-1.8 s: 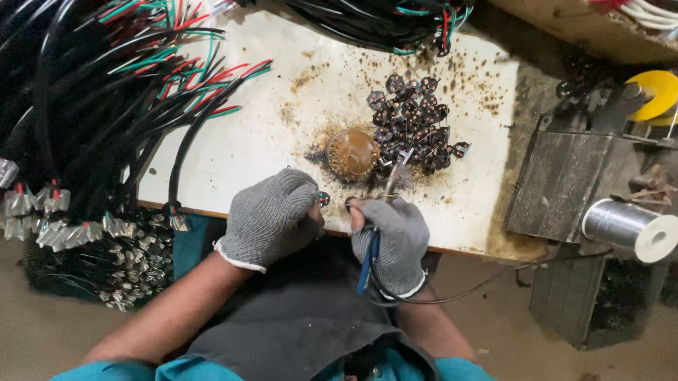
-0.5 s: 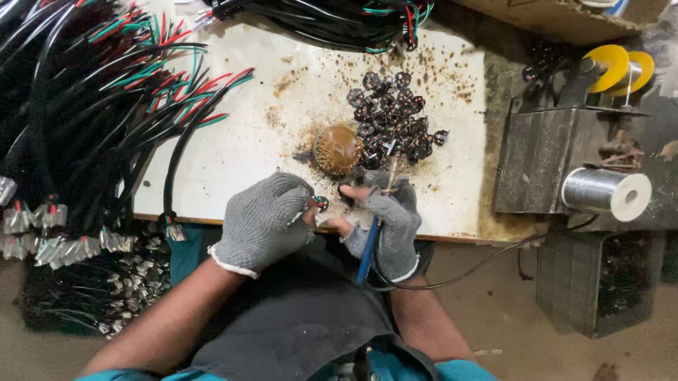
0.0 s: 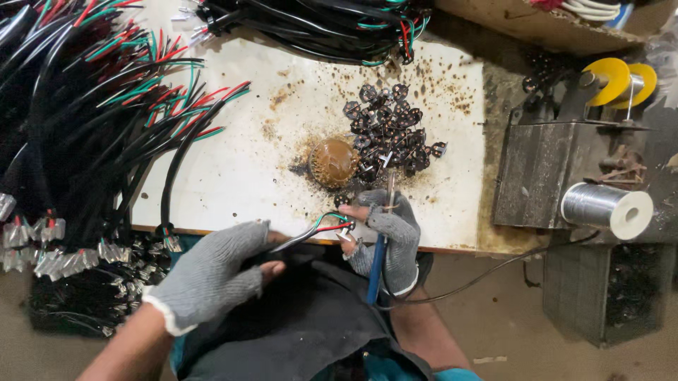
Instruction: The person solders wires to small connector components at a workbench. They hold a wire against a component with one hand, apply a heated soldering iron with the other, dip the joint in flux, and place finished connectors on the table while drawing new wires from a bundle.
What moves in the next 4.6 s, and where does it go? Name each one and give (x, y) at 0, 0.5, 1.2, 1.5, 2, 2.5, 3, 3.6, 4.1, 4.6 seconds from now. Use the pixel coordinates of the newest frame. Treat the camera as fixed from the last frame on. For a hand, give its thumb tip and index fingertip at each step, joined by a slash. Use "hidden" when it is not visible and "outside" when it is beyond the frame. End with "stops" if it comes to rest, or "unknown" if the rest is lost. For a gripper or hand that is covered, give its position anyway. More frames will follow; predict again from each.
blue-handled soldering iron: (382, 237) (372, 239) (364, 239) (363, 240) (386, 262) (394, 268) (393, 260) (390, 260) (386, 257) (383, 251)
black cable with red and green wires: (186, 142) (186, 142) (195, 130) (202, 126) (287, 253) (293, 273) (308, 250) (310, 251) (306, 254) (306, 256)
left hand: (280, 266)/(285, 245) (441, 122)/(444, 94) (214, 160)/(193, 140) (214, 137)/(201, 126) (297, 261)/(291, 245) (301, 280)/(298, 262) (326, 261)/(323, 249) (322, 263)/(320, 253) (311, 266)/(313, 257) (318, 260)/(313, 252)
right hand: (336, 232)/(348, 207) (353, 212)/(352, 205) (327, 230)/(342, 226) (328, 229)/(342, 226) (329, 270)/(349, 254) (336, 264)/(351, 255) (341, 253)/(348, 251) (333, 255)/(344, 253) (334, 256)/(344, 252) (334, 257)/(365, 241)

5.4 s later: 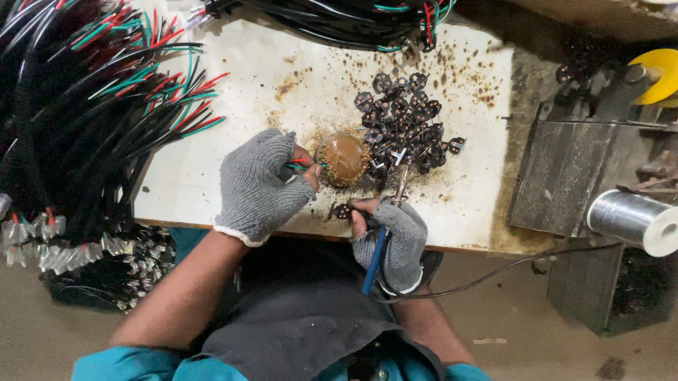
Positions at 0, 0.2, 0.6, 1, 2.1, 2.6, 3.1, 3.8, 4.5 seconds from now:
blue-handled soldering iron: (385, 231) (375, 232) (375, 239) (382, 270) (373, 278) (379, 274) (377, 276) (377, 278) (412, 248)
black cable with red and green wires: (293, 166) (296, 163) (302, 213) (318, 219) (325, 220) stops
left hand: (318, 173)/(300, 168) (319, 171)/(303, 167) (318, 218)/(309, 214) (320, 229)/(319, 220) (321, 230)/(325, 216) (325, 224)/(322, 216) (322, 227)/(321, 216) (322, 232)/(322, 215) (324, 221)/(321, 213)
right hand: (355, 211)/(361, 208) (350, 216)/(356, 207) (336, 234)/(364, 219) (360, 278)/(369, 239) (356, 264)/(353, 247) (361, 264)/(363, 248) (360, 264)/(359, 247) (360, 265)/(358, 249) (387, 255)/(378, 242)

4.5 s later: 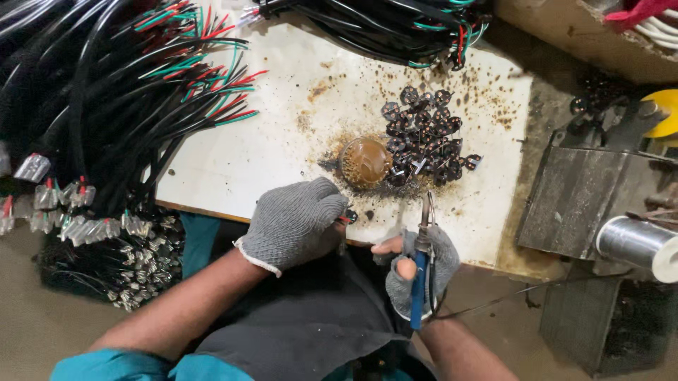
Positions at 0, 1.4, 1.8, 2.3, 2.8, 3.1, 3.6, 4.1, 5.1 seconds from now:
blue-handled soldering iron: (421, 257) (383, 248) (414, 254) (398, 248) (398, 254) (419, 245) (410, 241) (408, 241) (398, 252)
black cable with red and green wires: (339, 219) (330, 225) (332, 226) (333, 236) (329, 238) (302, 188) (311, 166) (312, 165) (327, 246)
small round black connector: (350, 216) (345, 217) (348, 204) (352, 201) (338, 194) (311, 138) (325, 128) (324, 128) (362, 231)
left hand: (337, 222)/(335, 214) (333, 236)/(332, 214) (335, 232)/(330, 226) (341, 246)/(337, 237) (341, 251)/(335, 242) (329, 195)/(312, 196) (332, 173)/(319, 170) (332, 170)/(319, 167) (336, 270)/(328, 261)
right hand: (397, 261)/(386, 249) (358, 227)/(356, 216) (369, 246)/(386, 235) (348, 238)/(358, 241) (352, 244)/(364, 243) (377, 224)/(404, 227) (372, 221)/(391, 220) (371, 218)/(382, 219) (352, 236)/(365, 221)

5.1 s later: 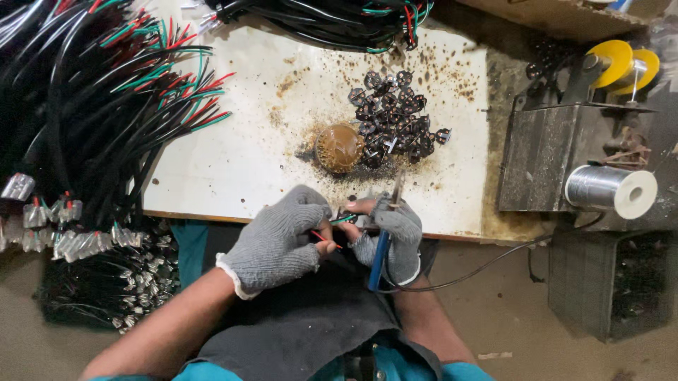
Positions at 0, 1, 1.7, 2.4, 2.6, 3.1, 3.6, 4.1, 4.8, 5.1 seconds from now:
blue-handled soldering iron: (386, 231) (365, 233) (375, 248) (363, 275) (361, 275) (367, 273) (369, 271) (411, 235) (503, 153) (493, 171)
black cable with red and green wires: (317, 233) (322, 210) stops
small round black connector: (349, 215) (330, 209) stops
small round black connector: (442, 135) (442, 135) (442, 135) (442, 135) (442, 135) (442, 135) (442, 135) (442, 135) (444, 136) (440, 160)
left hand: (327, 254)/(318, 246) (318, 225)/(312, 212) (325, 216)/(316, 213) (324, 226)/(319, 213) (322, 229)/(319, 211) (326, 221)/(321, 210) (322, 228)/(319, 212) (327, 214)/(316, 212) stops
right hand: (340, 221)/(350, 206) (331, 218)/(339, 204) (341, 256)/(355, 218) (346, 273)/(344, 253) (348, 269)/(344, 251) (353, 262)/(348, 250) (352, 261)/(349, 247) (389, 237)/(383, 227) (447, 140)/(500, 125) (442, 159)/(486, 144)

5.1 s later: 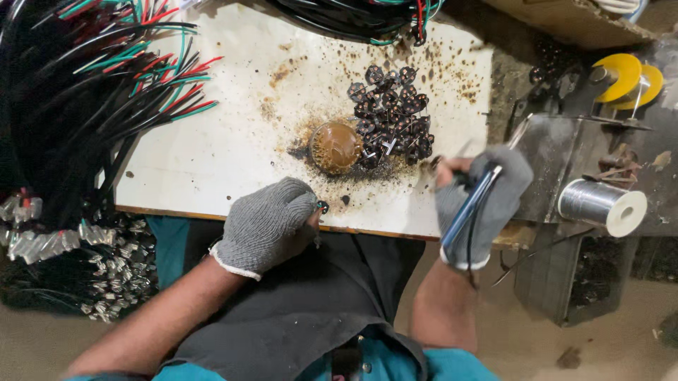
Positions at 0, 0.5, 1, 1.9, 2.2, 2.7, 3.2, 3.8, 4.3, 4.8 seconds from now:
blue-handled soldering iron: (489, 178) (366, 229) (355, 227) (386, 216) (373, 220) (374, 220) (377, 225) (369, 226) (399, 216) (358, 230)
black cable with red and green wires: (315, 208) (315, 207) (316, 207) (315, 208) (316, 207) (317, 207) (316, 207) (317, 210) (283, 209) outside
small round black connector: (322, 206) (323, 205) (323, 205) (321, 205) (323, 204) (323, 204) (322, 204) (328, 210) (349, 193) outside
small round black connector: (436, 163) (339, 209) (349, 199) (346, 203) (334, 211) (337, 213) (338, 214) hidden hidden (333, 211)
bundle of black cables with connectors: (339, 17) (339, 17) (339, 17) (339, 17) (339, 17) (339, 17) (339, 17) (339, 17) (339, 17) outside
left hand: (318, 212)/(307, 211) (317, 212)/(304, 212) (316, 214)/(306, 210) (318, 210)/(305, 210) (314, 211)/(305, 211) (315, 216)/(307, 211) (315, 214)/(305, 211) (314, 216)/(308, 209) (265, 217)/(264, 202) (329, 25)/outside
right hand: (438, 162)/(485, 151) (340, 215)/(345, 206) (347, 224)/(337, 213) (348, 210)/(355, 202) (332, 218)/(344, 211) (335, 215)/(356, 210) (337, 220)/(344, 212) (317, 227)/(330, 198) (343, 216)/(382, 201) (345, 210)/(348, 213)

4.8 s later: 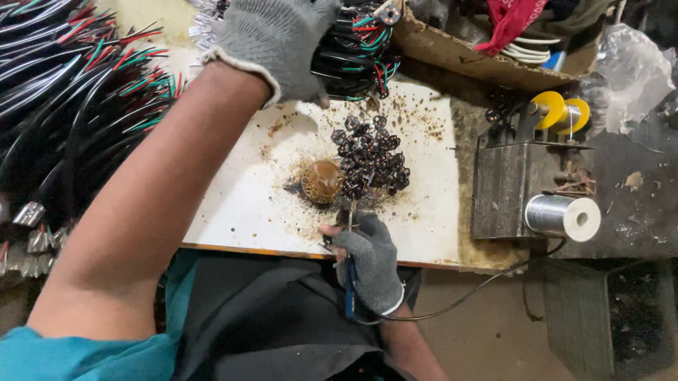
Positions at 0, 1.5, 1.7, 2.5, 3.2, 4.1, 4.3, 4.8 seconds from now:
blue-handled soldering iron: (351, 257) (354, 256) (357, 254) (355, 257) (359, 261) (388, 279) (389, 282) (385, 294)
black cable with red and green wires: hidden hidden hidden (116, 177) (217, 258) (295, 278) (312, 270) (314, 276)
bundle of black cables with connectors: (334, 58) hidden (360, 21) hidden hidden hidden hidden hidden
right hand: (339, 240)/(340, 241) (325, 244)/(330, 233) (322, 243)/(340, 229) (320, 243)/(334, 231) (320, 248)/(338, 232) (334, 275)/(345, 267) (336, 278)/(345, 270) (332, 283)/(343, 274)

